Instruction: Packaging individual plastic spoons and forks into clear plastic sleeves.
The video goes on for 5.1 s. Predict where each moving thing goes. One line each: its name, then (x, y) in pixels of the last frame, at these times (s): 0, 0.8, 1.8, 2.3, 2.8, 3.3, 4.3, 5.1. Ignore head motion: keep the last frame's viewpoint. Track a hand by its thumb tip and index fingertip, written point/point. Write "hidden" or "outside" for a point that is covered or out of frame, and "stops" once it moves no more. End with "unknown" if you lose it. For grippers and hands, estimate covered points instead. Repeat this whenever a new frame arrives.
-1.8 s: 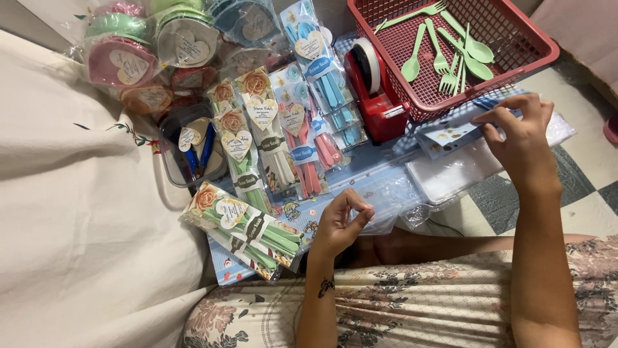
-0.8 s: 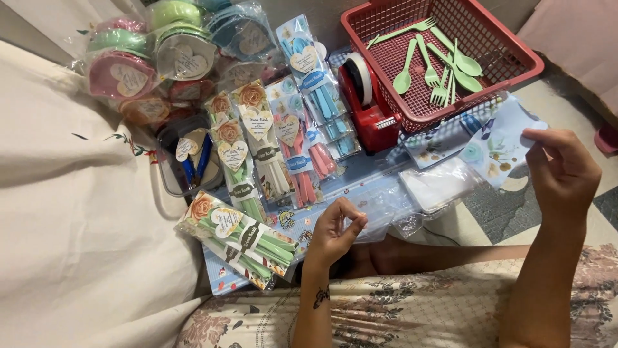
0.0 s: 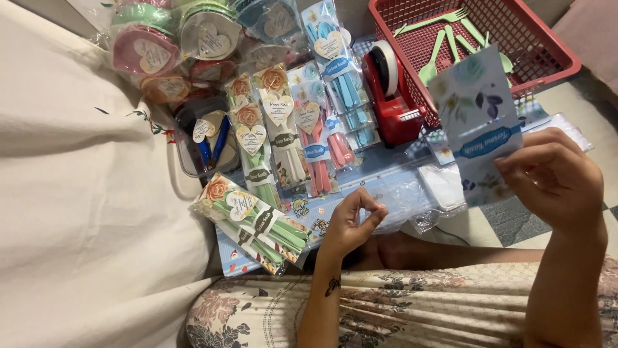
blue floral backing card: (478, 130) (472, 175) (476, 198) (444, 197) (416, 212) (413, 204) (419, 201) (410, 219)
clear plastic sleeve: (401, 201) (397, 199) (404, 207) (407, 206) (403, 216) (402, 211) (406, 208) (400, 227)
left hand: (383, 212)/(375, 212) (380, 207)/(373, 209) (399, 221)/(396, 223) (406, 224)/(401, 225) (402, 218)/(395, 220) (396, 212)/(389, 214) (400, 216)/(394, 214) (400, 222)/(399, 221)
right hand: (502, 171)/(507, 158) (533, 176)/(485, 151) (521, 175)/(477, 176) (495, 181)/(446, 181) (446, 201)/(406, 197) (452, 197)/(412, 184) (460, 201)/(415, 166) (440, 213)/(421, 194)

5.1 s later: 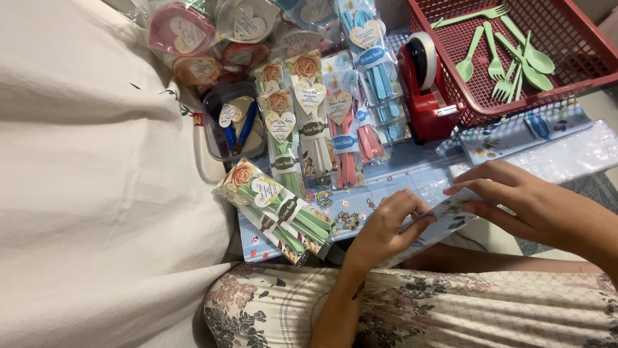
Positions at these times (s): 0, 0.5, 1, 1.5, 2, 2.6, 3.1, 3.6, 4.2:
blue floral backing card: (439, 218) (437, 213) (423, 168) (362, 204) (370, 200) (366, 179) (366, 187) (379, 205) (351, 196)
clear plastic sleeve: (428, 226) (432, 216) (426, 170) (366, 206) (375, 203) (371, 182) (373, 191) (390, 208) (368, 200)
left hand: (430, 220)/(427, 219) (425, 222)/(430, 209) (411, 245)/(401, 208) (372, 206)/(376, 183) (373, 200)/(394, 192) (395, 196)/(413, 189) (390, 197)/(409, 185) (358, 195)/(369, 163) (387, 200)/(396, 179)
right hand: (471, 215)/(451, 193) (498, 201)/(479, 193) (475, 191)/(476, 195) (438, 232)/(424, 214) (438, 228)/(424, 210) (421, 218)/(422, 213) (430, 224)/(429, 223) (465, 232)/(451, 234) (583, 211)/(578, 206)

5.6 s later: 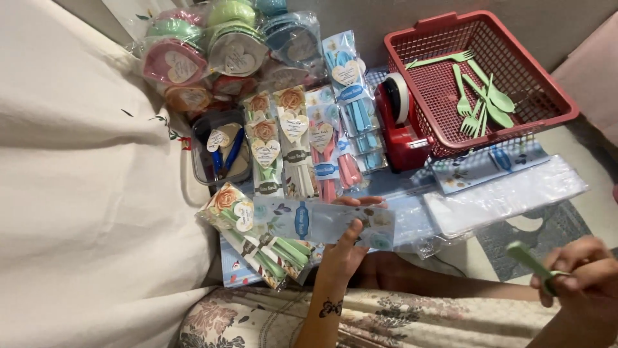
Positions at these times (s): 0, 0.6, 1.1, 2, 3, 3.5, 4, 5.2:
blue floral backing card: (323, 222) (332, 223) (358, 232) (379, 232) (382, 233) (386, 235) (390, 229) (388, 225)
clear plastic sleeve: (340, 224) (349, 224) (371, 234) (390, 234) (391, 236) (397, 238) (406, 233) (400, 228)
green plastic spoon: (539, 270) (477, 246) (422, 241) (427, 237) (405, 242) (390, 238) (404, 237) (374, 228)
left hand: (358, 222)/(359, 206) (365, 219)/(362, 204) (405, 236)/(403, 219) (382, 233)/(380, 223) (375, 218)/(383, 217) (379, 220)/(386, 215) (353, 210)/(362, 191) (360, 210)/(374, 194)
right hand: (558, 268)/(567, 271) (502, 252)/(500, 241) (446, 245)/(450, 218) (441, 242)/(445, 211) (434, 258)/(425, 223) (444, 257)/(433, 230) (459, 251)/(450, 228) (515, 229)/(516, 224)

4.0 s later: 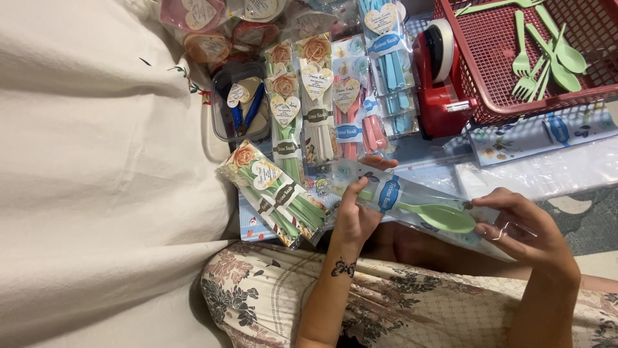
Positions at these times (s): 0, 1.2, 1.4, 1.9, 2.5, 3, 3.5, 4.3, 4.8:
blue floral backing card: (406, 201) (404, 197) (398, 193) (403, 196) (392, 183) (385, 181) (380, 180) (406, 191) (404, 194)
clear plastic sleeve: (423, 207) (417, 201) (413, 197) (420, 202) (407, 186) (403, 182) (396, 180) (419, 192) (415, 195)
green plastic spoon: (420, 211) (389, 199) (383, 195) (384, 197) (375, 188) (373, 187) (367, 189) (391, 198) (390, 200)
green plastic fork: (520, 44) (520, 44) (520, 44) (520, 44) (493, 49) (526, 26) (602, 189) (453, 202) (450, 203)
left hand: (367, 178)/(379, 159) (375, 179)/(392, 162) (369, 177)/(386, 160) (370, 176)/(388, 159) (359, 168)/(376, 149) (357, 170)/(373, 151) (349, 174)/(360, 155) (393, 184)/(408, 171) (401, 190)/(407, 178)
right hand: (480, 231)/(475, 206) (553, 213)/(555, 207) outside (560, 51)/(552, 44) (511, 71)/(517, 68) (570, 38)/(580, 39) outside (497, 207)/(507, 209) (491, 210)/(494, 212)

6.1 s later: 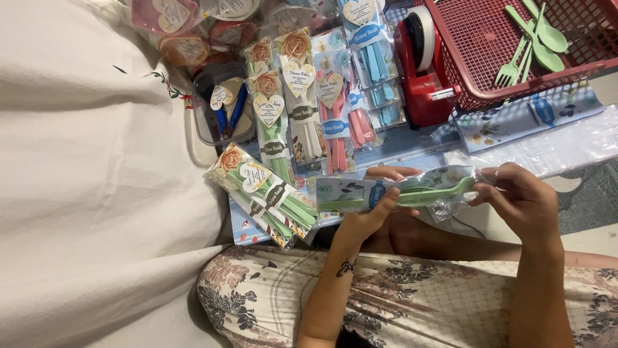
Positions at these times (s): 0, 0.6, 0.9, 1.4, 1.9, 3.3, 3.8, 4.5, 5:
blue floral backing card: (394, 191) (388, 188) (387, 188) (389, 195) (379, 192) (370, 193) (371, 191) (371, 191) (377, 194)
clear plastic sleeve: (406, 191) (402, 187) (402, 187) (402, 195) (395, 195) (387, 193) stops
green plastic spoon: (379, 201) (376, 199) (375, 196) (377, 204) (368, 200) (360, 206) stops
green plastic fork: (430, 192) (418, 184) (413, 183) (402, 189) (385, 187) (459, 187) (460, 187) (459, 189) (428, 196)
left hand: (396, 196)/(399, 181) (390, 187)/(393, 176) (387, 184)/(390, 174) (408, 207)/(403, 184) (402, 199)/(408, 169) (407, 217)/(394, 178) (408, 213)/(394, 177) (409, 211)/(393, 173) (416, 213)/(402, 178)
right hand: (479, 191)/(482, 177) (488, 186)/(474, 174) (482, 187)/(466, 177) (475, 201)/(459, 187) (472, 202)/(446, 194) (523, 182)/(526, 182) (521, 179)/(525, 181) (513, 173)/(516, 175) (484, 192)/(497, 194)

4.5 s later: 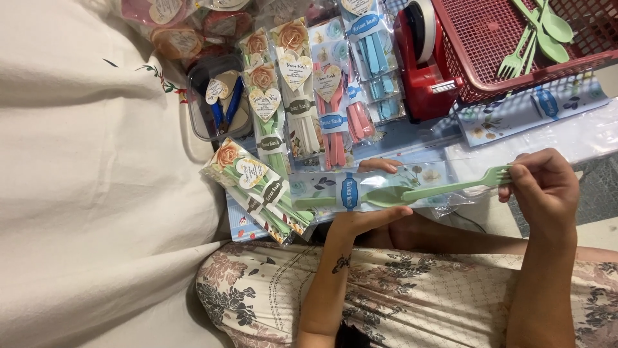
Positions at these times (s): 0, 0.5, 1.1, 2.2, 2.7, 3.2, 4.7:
blue floral backing card: (369, 189) (375, 192) (381, 196) (376, 192) (534, 176) (503, 196) (279, 198)
clear plastic sleeve: (385, 189) (388, 192) (392, 195) (391, 192) (538, 176) (512, 194) (294, 195)
green plastic spoon: (357, 200) (362, 202) (368, 205) (365, 199) (524, 181) (492, 200) (267, 206)
green plastic fork: (460, 187) (428, 193) (414, 199) (372, 198) (534, 184) (501, 202) (272, 208)
left hand: (408, 210)/(392, 172) (416, 213)/(402, 176) (413, 217)/(410, 184) (404, 200)/(403, 177) unknown
right hand: (516, 170)/(519, 172) (486, 190)/(499, 192) (471, 192)/(476, 189) (451, 212)/(438, 191) outside outside/(612, 199) (407, 207)/(403, 188)

